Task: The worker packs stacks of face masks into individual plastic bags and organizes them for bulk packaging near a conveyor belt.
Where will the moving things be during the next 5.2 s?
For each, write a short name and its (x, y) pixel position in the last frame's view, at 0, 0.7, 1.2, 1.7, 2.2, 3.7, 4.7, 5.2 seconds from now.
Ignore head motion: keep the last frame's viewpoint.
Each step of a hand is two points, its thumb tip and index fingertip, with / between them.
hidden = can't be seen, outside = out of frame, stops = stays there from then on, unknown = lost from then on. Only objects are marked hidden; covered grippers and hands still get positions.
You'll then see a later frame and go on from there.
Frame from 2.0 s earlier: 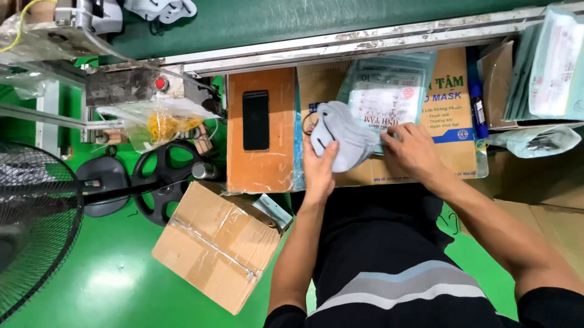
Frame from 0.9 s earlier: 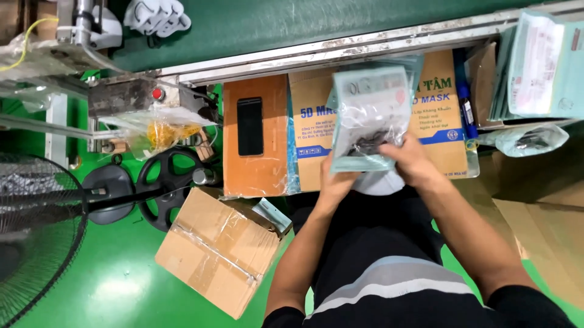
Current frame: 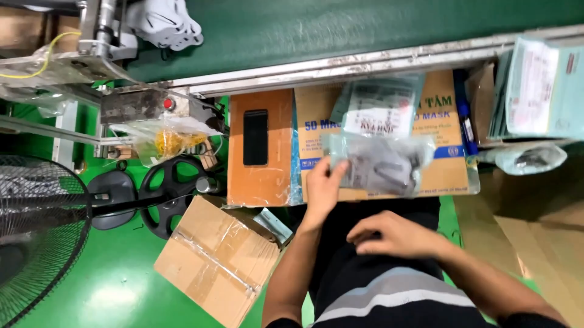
teal and clear plastic mask bag: (379, 165) (374, 187) (371, 187) (372, 185) (381, 188) hidden hidden hidden
left hand: (341, 161)/(345, 157) (364, 192)/(360, 185) (363, 189)/(362, 183) (364, 188)/(362, 184) (364, 188)/(364, 186) (249, 51)/(234, 44) (263, 40)/(259, 42) (261, 38)/(257, 40)
right hand: (361, 248)/(351, 234) (383, 186)/(381, 180) (379, 185)/(378, 182) (381, 184)/(381, 179) (386, 186)/(385, 184) (370, 33)/(374, 17) (370, 30)/(377, 25) (373, 23)/(376, 20)

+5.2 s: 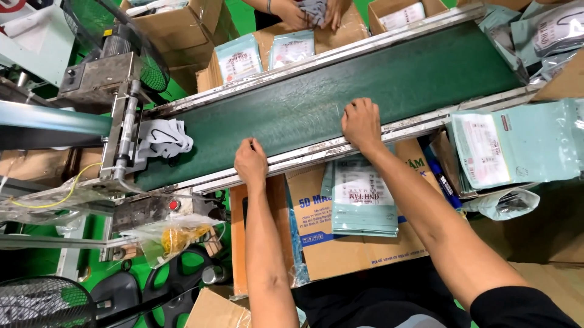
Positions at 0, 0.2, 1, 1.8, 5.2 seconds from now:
stack of grey face masks: (166, 138) (166, 138) (166, 138) (261, 122) (546, 278)
left hand: (255, 140)/(252, 141) (254, 140)/(251, 142) (267, 136)/(254, 129) (258, 131)/(258, 128) unknown
right hand: (344, 115)/(345, 112) (343, 113)/(344, 106) (343, 123)/(344, 122) (338, 123)/(341, 120) (417, 227)/(416, 218)

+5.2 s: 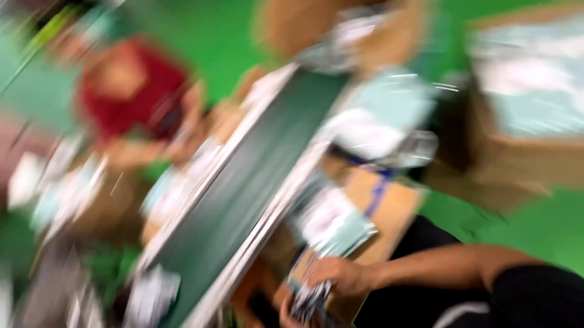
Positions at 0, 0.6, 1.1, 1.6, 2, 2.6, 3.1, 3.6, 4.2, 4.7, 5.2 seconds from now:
stack of grey face masks: (310, 301) outside (303, 296) (315, 302) (323, 326) (309, 300) (321, 288) (332, 303) (327, 276) (301, 263) (297, 286)
teal and clear plastic mask bag: (330, 219) (330, 219) (330, 219) (330, 219) (330, 219) (297, 266) (291, 253) (277, 267) (294, 237) (289, 260) (274, 294)
right hand: (322, 293)/(313, 289) outside/(303, 318) (342, 288)/(335, 287) (337, 290)/(329, 289) (333, 286)/(327, 285) (333, 291)/(322, 291) (322, 276)/(316, 274) (308, 278)/(303, 275) (325, 263)/(318, 253) (316, 294)/(311, 285) outside

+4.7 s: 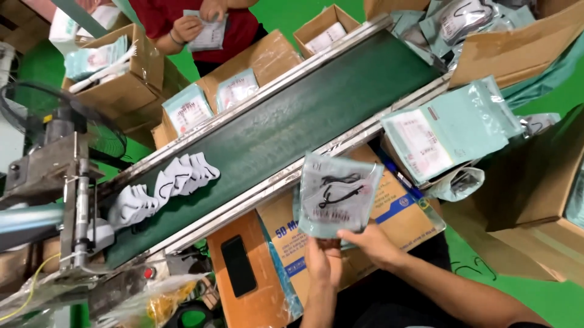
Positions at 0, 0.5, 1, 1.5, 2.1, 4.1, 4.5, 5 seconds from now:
stack of grey face masks: (338, 196) (326, 215) hidden hidden hidden hidden hidden hidden
teal and clear plastic mask bag: (338, 194) (312, 219) (346, 267) (370, 255) (358, 257) hidden hidden hidden
stack of grey face masks: (134, 205) (134, 205) (134, 205) (134, 205) (134, 205) (134, 205) (134, 205) (209, 168)
left hand: (312, 228)/(319, 219) (296, 237)/(296, 232) (348, 270)/(341, 262) (359, 253)/(356, 250) (351, 253)/(350, 247) (410, 275)/(413, 271) (228, 190)/(195, 173) (217, 169)/(215, 159)
right hand: (342, 232)/(338, 220) (352, 288)/(337, 273) (361, 258)/(354, 250) (375, 243)/(371, 238) (362, 246)/(360, 238) (309, 143)/(307, 137) (303, 140)/(302, 136) (301, 137)/(301, 132)

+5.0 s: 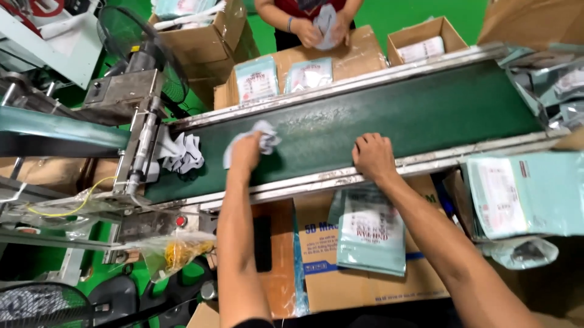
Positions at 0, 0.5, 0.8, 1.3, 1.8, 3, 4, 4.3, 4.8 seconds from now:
stack of grey face masks: (253, 142) (334, 276) (316, 271) (321, 272) (302, 259) (367, 280) (361, 280) (354, 260) (365, 251)
teal and clear plastic mask bag: (371, 232) (371, 232) (371, 232) (371, 232) (371, 232) (361, 231) (357, 235) (353, 227) (358, 238)
left hand: (258, 146)/(261, 136) (323, 280)/(328, 255) (314, 277)/(294, 253) (320, 271)/(302, 251) (299, 264)/(292, 251) (348, 270)/(352, 268) (334, 271)/(326, 255) (346, 275)/(343, 262) (330, 266)/(338, 252)
right hand: (354, 147)/(356, 142) (337, 272)/(323, 246) (325, 268)/(319, 254) (324, 276)/(315, 229) (369, 262)/(368, 248) (365, 245)/(364, 237) (357, 254)/(352, 241) (362, 255)/(356, 242) (356, 279)/(351, 262)

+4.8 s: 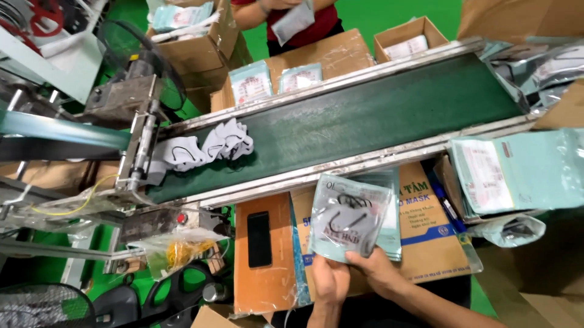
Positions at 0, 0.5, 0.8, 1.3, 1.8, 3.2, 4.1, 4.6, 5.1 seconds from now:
stack of grey face masks: (351, 219) (345, 246) hidden hidden hidden (395, 62) hidden hidden hidden
teal and clear plastic mask bag: (349, 217) (335, 249) (358, 288) (365, 309) (357, 297) (404, 63) hidden hidden hidden
stack of grey face masks: (228, 141) (228, 141) (228, 141) (228, 141) (228, 141) (275, 102) (293, 221) (289, 236) (294, 237)
left hand: (324, 243)/(331, 231) (327, 268)/(323, 258) (359, 299)/(355, 290) (364, 314)/(359, 303) (351, 301)/(348, 294) (289, 131)/(268, 101) (298, 241)/(282, 212) (298, 247)/(279, 234) (293, 249)/(294, 245)
right hand: (348, 253)/(344, 240) (353, 316)/(345, 301) (368, 289)/(363, 271) (377, 305)/(372, 298) (363, 293)/(360, 291) (414, 95)/(412, 92) (309, 231)/(300, 212) (302, 251)/(292, 213) (362, 238)/(356, 229)

